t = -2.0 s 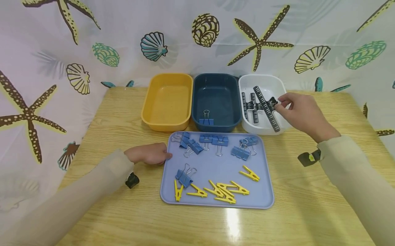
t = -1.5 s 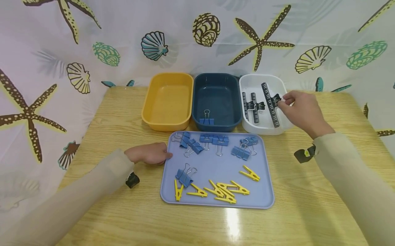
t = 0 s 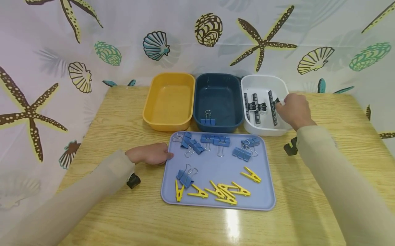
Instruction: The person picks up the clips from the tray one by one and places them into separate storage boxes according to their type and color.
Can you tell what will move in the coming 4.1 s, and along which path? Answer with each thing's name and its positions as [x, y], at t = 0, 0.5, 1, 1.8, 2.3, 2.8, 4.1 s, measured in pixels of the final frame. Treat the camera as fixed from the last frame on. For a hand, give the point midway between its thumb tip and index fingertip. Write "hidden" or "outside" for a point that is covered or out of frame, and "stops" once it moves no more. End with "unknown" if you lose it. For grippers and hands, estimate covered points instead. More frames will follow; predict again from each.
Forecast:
left hand: [170, 157] [170, 158] [169, 157] [170, 157] [170, 157] [171, 145] [197, 151]
right hand: [278, 109] [275, 110] [272, 112] [271, 114] [276, 107] [279, 115] [268, 145]

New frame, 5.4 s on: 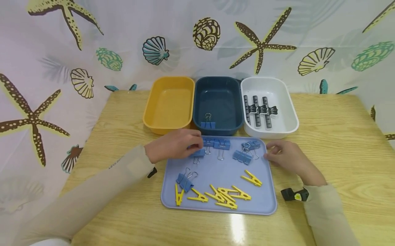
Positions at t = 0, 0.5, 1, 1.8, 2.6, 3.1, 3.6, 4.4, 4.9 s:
blue binder clip: [198, 153] [196, 159] [193, 162] [194, 164] [199, 161] [201, 159] [205, 151] [211, 135] [220, 123]
left hand: [201, 149] [202, 152] [203, 153] [204, 156] [206, 151] [207, 148] [210, 141] [215, 124] [223, 112]

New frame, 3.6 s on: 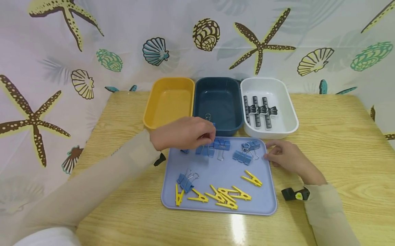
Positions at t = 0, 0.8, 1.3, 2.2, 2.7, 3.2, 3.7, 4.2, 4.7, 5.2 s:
blue binder clip: [205, 151] [211, 135] [220, 124] [227, 126] stops
left hand: [210, 141] [215, 124] [223, 112] [230, 117] stops

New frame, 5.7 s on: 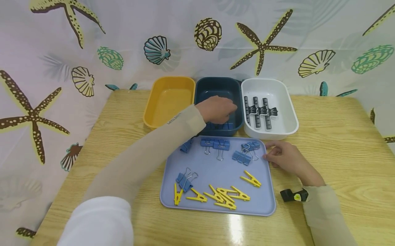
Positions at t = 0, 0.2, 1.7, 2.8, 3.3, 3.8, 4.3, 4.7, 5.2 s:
left hand: [230, 116] [230, 118] [227, 127] [223, 131] [218, 134] [214, 138] [212, 141] [211, 142] [209, 143]

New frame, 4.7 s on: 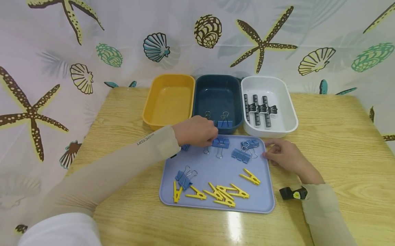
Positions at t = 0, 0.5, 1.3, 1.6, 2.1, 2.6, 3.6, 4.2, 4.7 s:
blue binder clip: [207, 146] [205, 147] [206, 146] [206, 146] [204, 148] [200, 152] [203, 156] stops

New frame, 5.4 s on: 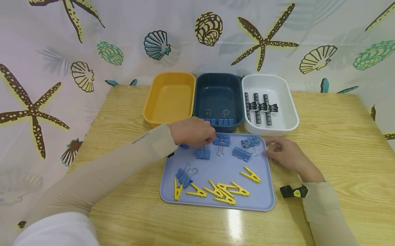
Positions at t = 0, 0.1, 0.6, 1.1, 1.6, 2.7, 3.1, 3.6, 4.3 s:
blue binder clip: [203, 154] [203, 154] [203, 153] [203, 149] [204, 144] [205, 137] [205, 136] [206, 133] [208, 128]
left hand: [208, 142] [208, 141] [207, 140] [206, 136] [207, 132] [208, 125] [208, 124] [208, 121] [209, 117]

